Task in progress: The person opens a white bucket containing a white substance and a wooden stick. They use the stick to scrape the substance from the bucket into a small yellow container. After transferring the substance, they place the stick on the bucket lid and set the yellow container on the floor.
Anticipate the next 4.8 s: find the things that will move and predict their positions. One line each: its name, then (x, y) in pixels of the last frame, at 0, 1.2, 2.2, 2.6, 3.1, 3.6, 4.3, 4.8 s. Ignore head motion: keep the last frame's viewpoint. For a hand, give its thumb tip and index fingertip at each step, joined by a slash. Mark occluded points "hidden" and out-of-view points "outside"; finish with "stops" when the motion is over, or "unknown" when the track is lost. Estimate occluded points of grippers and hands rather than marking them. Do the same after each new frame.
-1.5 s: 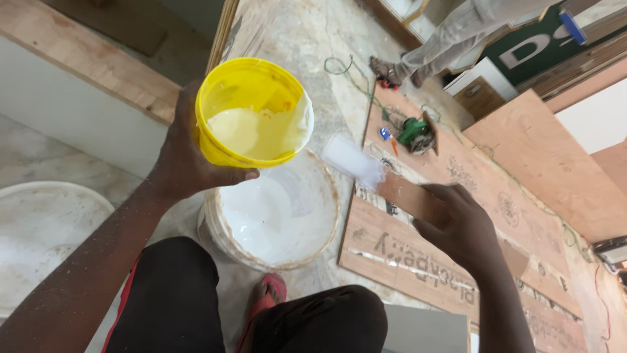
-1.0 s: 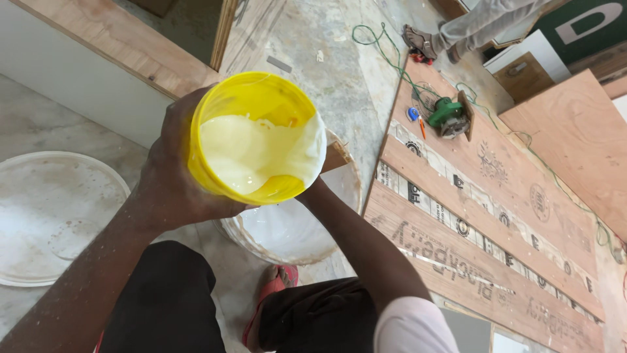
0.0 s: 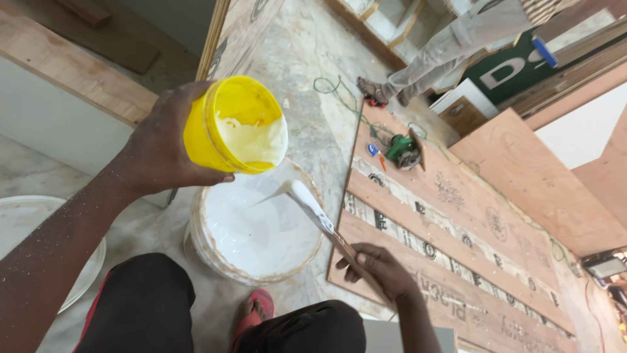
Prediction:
small yellow plastic container: (236, 126) (279, 171) (276, 164) (278, 159) (278, 156) (286, 155) (280, 147) (289, 148)
flat wooden stick with white-coated tip: (345, 249) (373, 211) (444, 190) (388, 184) (447, 200) (402, 197) (442, 196) (402, 184)
left hand: (226, 180)/(208, 86) (269, 211)/(267, 133) (268, 206)/(264, 128) (274, 203)/(267, 123) (274, 198)/(266, 118) (277, 200)/(270, 117) (273, 193)/(266, 108) (286, 188)/(280, 108)
right hand: (359, 255)/(344, 253) (375, 214)/(379, 199) (446, 206)/(450, 175) (382, 204)/(402, 174) (449, 203)/(455, 184) (412, 216)/(403, 210) (451, 212)/(445, 213) (403, 206)/(406, 171)

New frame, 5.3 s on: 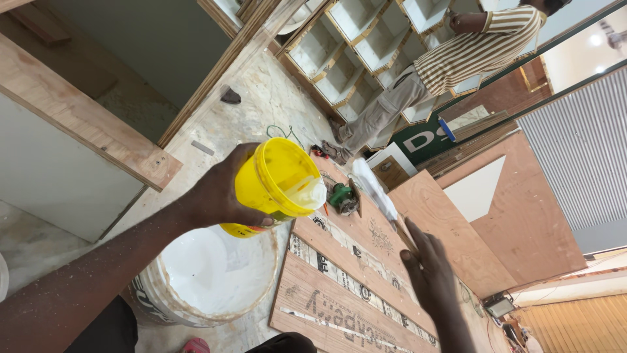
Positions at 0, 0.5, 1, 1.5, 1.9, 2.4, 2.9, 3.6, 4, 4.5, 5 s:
small yellow plastic container: (274, 184) (273, 179) (278, 180) (281, 177) (276, 177) (278, 169) (280, 173) (279, 174) (278, 174) (269, 175) (271, 164)
flat wooden stick with white-coated tip: (405, 237) (372, 235) (377, 220) (378, 220) (375, 231) (417, 227) (431, 221) (444, 213) (448, 207) (439, 212) (421, 216)
left hand: (269, 223)/(265, 149) (267, 219)/(264, 144) (274, 214)/(270, 144) (278, 211)/(270, 142) (275, 210)/(270, 140) (267, 208)/(266, 133) (267, 213)/(273, 134) (266, 214)/(274, 134) (262, 213)/(271, 133) (257, 211)/(263, 134) (263, 200)/(260, 127)
right hand: (402, 251)/(409, 222) (376, 251)/(378, 226) (369, 236)/(396, 218) (366, 228)/(390, 219) (380, 234)/(377, 215) (416, 243)/(426, 226) (435, 231)/(435, 210) (436, 217)/(429, 196) (434, 210)/(426, 190) (419, 212)/(404, 197) (428, 227)/(424, 204)

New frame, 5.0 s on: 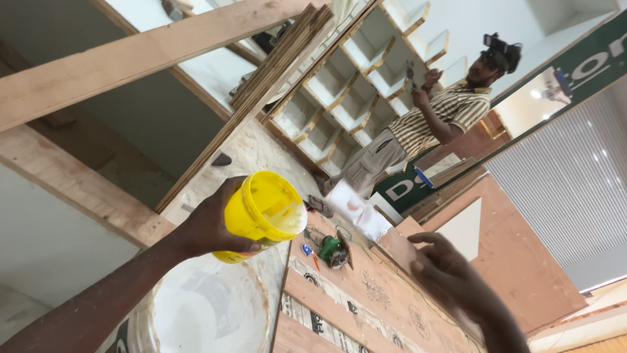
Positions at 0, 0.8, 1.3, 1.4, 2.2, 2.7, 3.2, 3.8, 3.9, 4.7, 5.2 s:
small yellow plastic container: (263, 213) (271, 223) (268, 215) (269, 216) (266, 216) (263, 212) (278, 224) (280, 221) (281, 221) (329, 239) (385, 345)
flat wooden stick with white-coated tip: (407, 253) (352, 264) (396, 286) (399, 270) (390, 273) (372, 276) (374, 274) (386, 299) (396, 304) (413, 341) outside
left hand: (255, 248)/(251, 179) (263, 256)/(266, 186) (258, 251)/(258, 183) (262, 250)/(261, 183) (263, 247)/(260, 181) (258, 242)/(256, 178) (267, 258)/(270, 189) (269, 256)/(276, 187) (269, 257)/(276, 186) (317, 271)/(327, 208) outside/(357, 316)
right hand: (414, 264)/(409, 241) (355, 272)/(345, 270) (399, 293)/(391, 286) (398, 281)/(391, 269) (378, 288)/(395, 257) (354, 291)/(379, 264) (383, 279)/(365, 279) (395, 306)/(390, 298) (404, 309)/(396, 299) outside/(410, 330) outside

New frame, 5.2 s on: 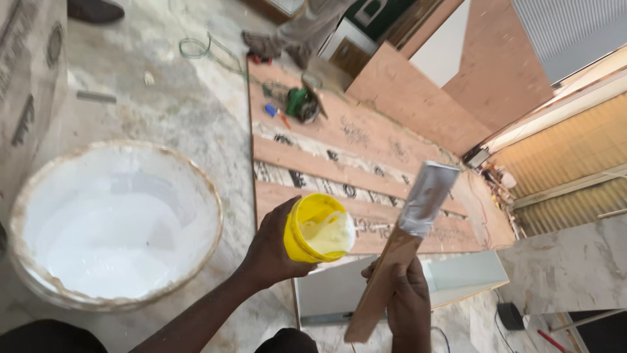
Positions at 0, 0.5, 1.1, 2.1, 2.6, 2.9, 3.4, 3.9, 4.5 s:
small yellow plastic container: (318, 229) (235, 244) (195, 290) stops
flat wooden stick with white-coated tip: (399, 253) (315, 252) (285, 212) (247, 237) (243, 247) (235, 237) (260, 220) (237, 224) (101, 220)
round white bucket lid: hidden hidden outside hidden hidden hidden outside (64, 246) (73, 241)
left hand: (310, 267)/(292, 200) (237, 271)/(213, 235) outside/(263, 340) unknown
right hand: (399, 264)/(387, 253) (312, 281)/(329, 259) (280, 223)/(299, 206) (264, 240)/(280, 225) (260, 249)/(274, 225) (244, 240)/(257, 218) (252, 220)/(265, 199) (227, 221)/(244, 202) (84, 195)/(124, 177)

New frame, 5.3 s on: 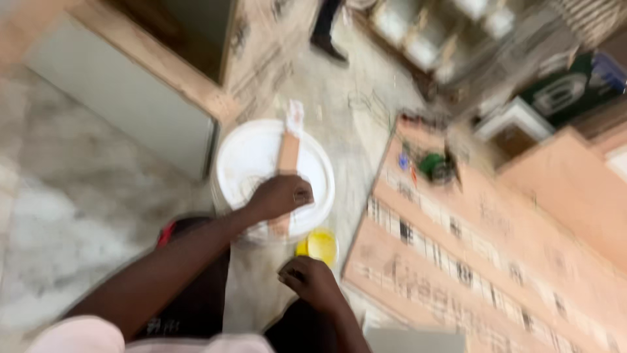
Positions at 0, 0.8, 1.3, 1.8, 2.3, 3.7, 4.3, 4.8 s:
left hand: (311, 201)/(307, 198) (327, 235)/(327, 238) (346, 225)/(343, 226) (350, 210)/(351, 207) (352, 204)/(354, 200) (364, 215)/(344, 215) (360, 200)/(354, 199) (343, 152)/(378, 188)
right hand: (284, 275)/(286, 270) (316, 270)/(318, 256) (353, 232)/(356, 221) (378, 221)/(396, 207) (367, 222)/(371, 193) (376, 237)/(381, 261) (449, 283)/(459, 251) (416, 254)/(396, 188)

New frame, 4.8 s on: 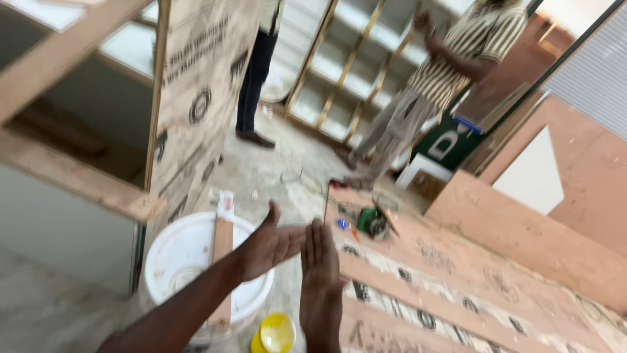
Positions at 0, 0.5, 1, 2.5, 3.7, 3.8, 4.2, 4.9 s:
left hand: (273, 203)/(316, 230) (278, 219)/(292, 228) (230, 236)/(222, 237) (212, 252)/(207, 260) (216, 258)/(207, 263) (216, 258)/(208, 262) (215, 259)/(206, 263) (217, 267)/(211, 248)
right hand: (347, 276)/(325, 223) (374, 292)/(375, 262) (232, 290)/(246, 272) (216, 286)/(222, 285) (337, 216)/(393, 205) (346, 215)/(403, 207) (333, 205)/(357, 199) (313, 206)/(324, 208)

